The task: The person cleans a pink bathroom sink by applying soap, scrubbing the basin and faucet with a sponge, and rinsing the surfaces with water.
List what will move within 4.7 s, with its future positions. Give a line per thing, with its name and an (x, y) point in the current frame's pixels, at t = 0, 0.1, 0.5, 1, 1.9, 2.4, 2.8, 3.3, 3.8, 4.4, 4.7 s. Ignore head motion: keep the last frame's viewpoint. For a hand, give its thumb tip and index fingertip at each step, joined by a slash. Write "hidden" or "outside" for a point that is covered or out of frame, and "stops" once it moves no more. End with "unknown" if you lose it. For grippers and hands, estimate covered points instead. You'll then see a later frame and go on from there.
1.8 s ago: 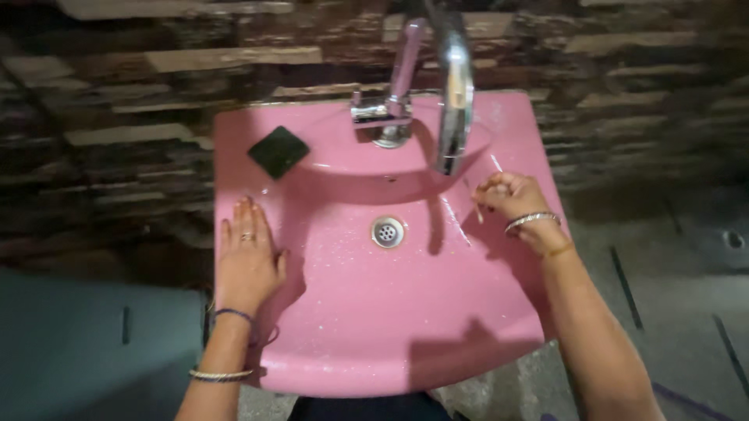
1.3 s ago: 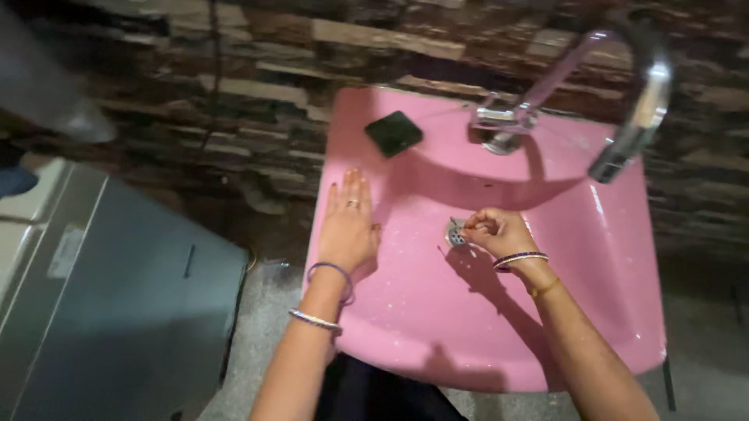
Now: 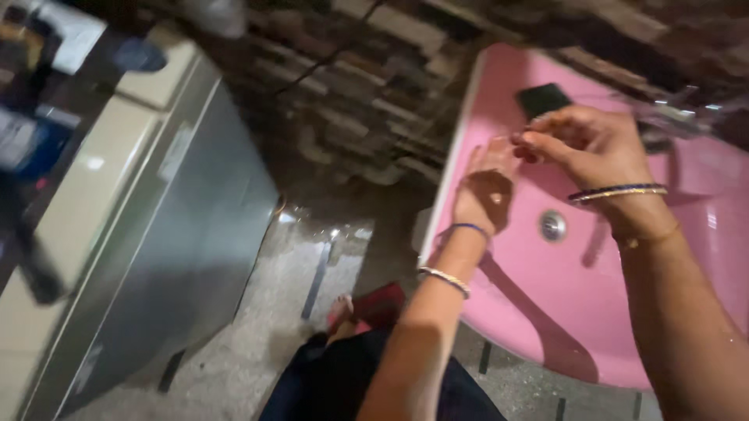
dark green scouring pad: (543, 101) (543, 101) (543, 101) (549, 107) (609, 114) (602, 116) (608, 108) (579, 105) (552, 106) (595, 109) (584, 115)
left hand: (504, 191)/(513, 153) (501, 186)/(502, 146) (457, 217)/(447, 167) (500, 209)/(504, 158) (538, 184)/(536, 120) (533, 183)/(534, 121) (535, 177)/(537, 119) (539, 174)/(541, 116) (531, 178)/(527, 132) (534, 172)/(535, 115) (532, 172)/(533, 116)
right hand: (532, 137)/(531, 128) (584, 150)/(581, 149) (612, 198)/(615, 186) (508, 160)/(522, 126) (578, 112)/(600, 100) (566, 107)/(598, 100) (562, 109)/(602, 96) (535, 116)/(572, 95) (516, 120)/(548, 101) (550, 95)/(600, 104) (563, 123)/(591, 107)

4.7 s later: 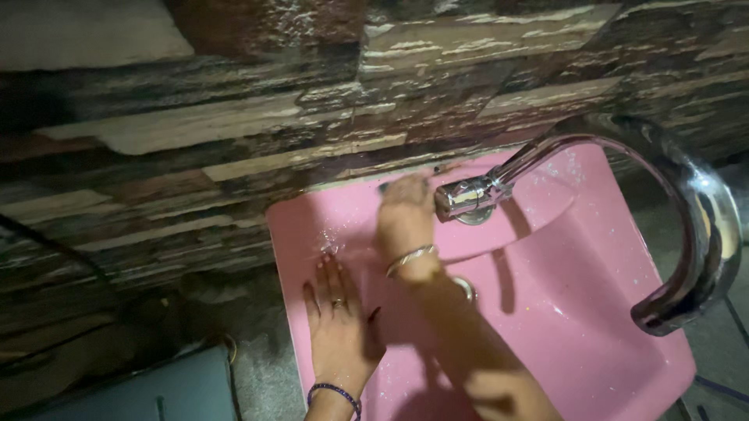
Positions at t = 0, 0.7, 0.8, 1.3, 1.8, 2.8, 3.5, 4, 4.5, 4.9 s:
dark green scouring pad: (404, 187) (408, 203) (419, 174) (417, 188) (416, 188) (366, 211) (404, 188) (394, 191) (409, 190) (416, 200)
right hand: (388, 210)/(404, 177) (370, 212)/(385, 189) (395, 187)/(412, 165) (375, 220)/(412, 181) (371, 230)/(410, 181) (356, 253)/(356, 213) (370, 214)/(396, 176) (385, 208)/(383, 183) (379, 214)/(392, 194) (396, 235)/(414, 195)

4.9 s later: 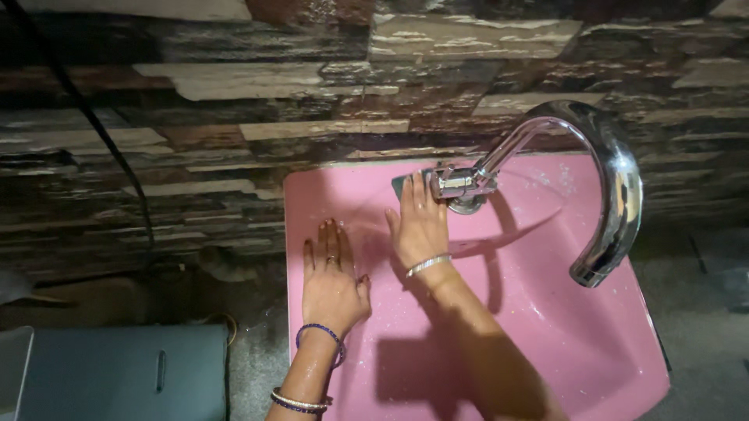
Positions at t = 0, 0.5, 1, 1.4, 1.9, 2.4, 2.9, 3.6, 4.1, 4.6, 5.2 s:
dark green scouring pad: (411, 185) (408, 192) (444, 220) (470, 231) (447, 227) (384, 219) (446, 224) (435, 225) (356, 213) (398, 189) (412, 174)
right hand: (390, 213)/(410, 181) (386, 227)/(407, 185) (426, 247)/(429, 206) (459, 246)/(463, 214) (446, 256)/(441, 220) (382, 256)/(373, 223) (430, 250)/(431, 215) (429, 257)/(424, 216) (347, 246)/(346, 224) (384, 212)/(393, 181) (393, 193)/(402, 164)

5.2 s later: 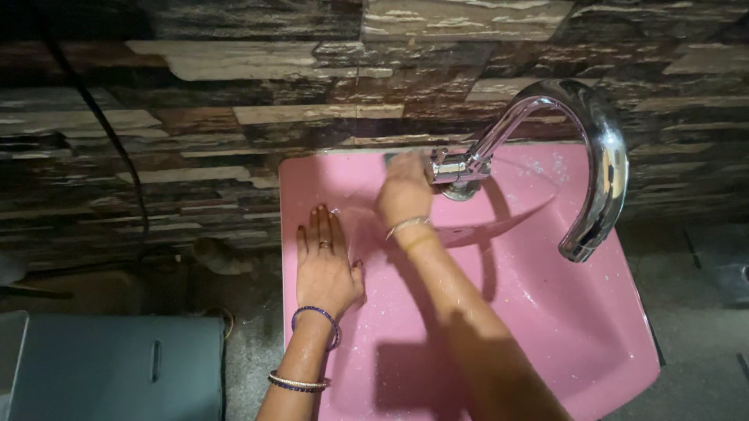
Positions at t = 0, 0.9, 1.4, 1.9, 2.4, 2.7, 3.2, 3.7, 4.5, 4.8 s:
dark green scouring pad: (405, 164) (375, 164) (298, 165) (293, 170) (386, 166) (378, 164) (355, 166) (321, 166) (355, 155) (385, 156)
left hand: (359, 266)/(329, 214) (361, 264)/(330, 212) (356, 265)/(330, 225) (363, 265)/(349, 232) (357, 268)/(328, 216) (356, 266)/(325, 214) (358, 263)/(325, 212) (365, 265)/(344, 221) (352, 265)/(321, 216) (352, 265)/(323, 216)
right hand: (386, 182)/(395, 154) (365, 183)/(361, 172) (299, 176)/(297, 164) (289, 186)/(287, 172) (364, 192)/(375, 183) (364, 188)/(365, 165) (357, 186)/(351, 157) (294, 171)/(300, 164) (349, 174)/(349, 168) (366, 173)/(369, 173)

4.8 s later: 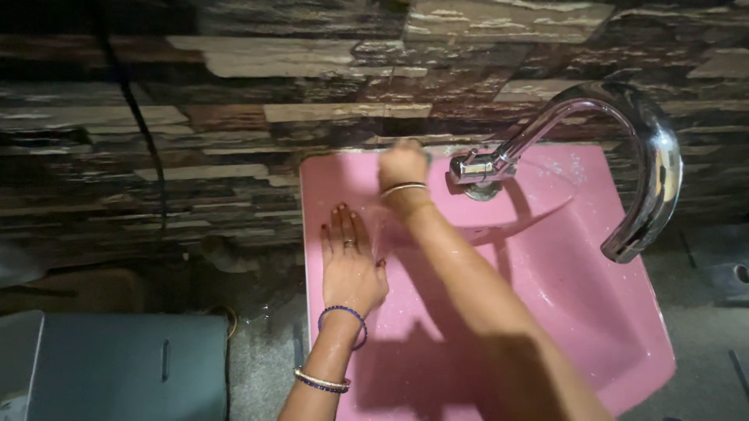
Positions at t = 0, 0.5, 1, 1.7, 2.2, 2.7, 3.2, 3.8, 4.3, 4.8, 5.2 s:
dark green scouring pad: (410, 152) (375, 151) (305, 178) (423, 175) (358, 228) (340, 277) (317, 177) (327, 213) (330, 356) (338, 243) (342, 418)
left hand: (382, 262)/(352, 212) (383, 261)/(355, 210) (392, 258)/(383, 226) (384, 263)/(353, 211) (392, 327)/(350, 271) (388, 364)/(384, 327) (299, 284)/(294, 262) (279, 291)/(296, 261) (270, 324)/(293, 282) (250, 384)/(273, 327) (285, 384)/(304, 333)
right hand: (390, 169)/(392, 168) (373, 167)/(373, 164) (307, 205)/(305, 196) (400, 200)/(410, 165) (357, 260)/(341, 229) (361, 297)/(328, 273) (309, 216)/(306, 207) (316, 247)/(311, 228) (320, 393)/(308, 359) (315, 274)/(313, 240) outside

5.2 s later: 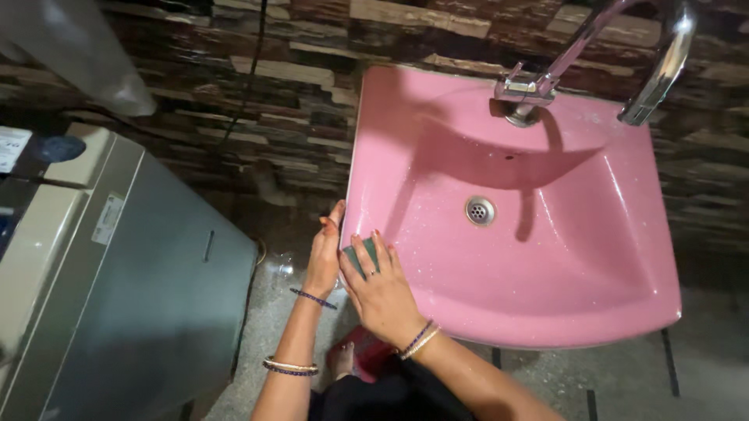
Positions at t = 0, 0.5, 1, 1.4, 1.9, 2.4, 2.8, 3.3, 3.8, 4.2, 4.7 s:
dark green scouring pad: (363, 256) (369, 247) (373, 269) (380, 276) (389, 288) (554, 306) (551, 309) (547, 304) (553, 307) (545, 305) (444, 298)
left hand: (324, 219)/(342, 203) (352, 241)/(350, 207) (366, 268)/(361, 224) (371, 242)/(356, 201) (388, 234)/(372, 195) (390, 238)/(367, 196) (388, 239)/(367, 200) (392, 238)/(370, 197) stops
right hand: (344, 289)/(342, 254) (351, 288)/(355, 245) (356, 301)/(362, 265) (360, 296)/(388, 257) (371, 319)/(371, 287) (537, 311)/(550, 296) (532, 309)/(544, 299) (534, 304)/(537, 299) (533, 302)/(536, 299) (529, 304)/(529, 299) (419, 317)/(430, 287)

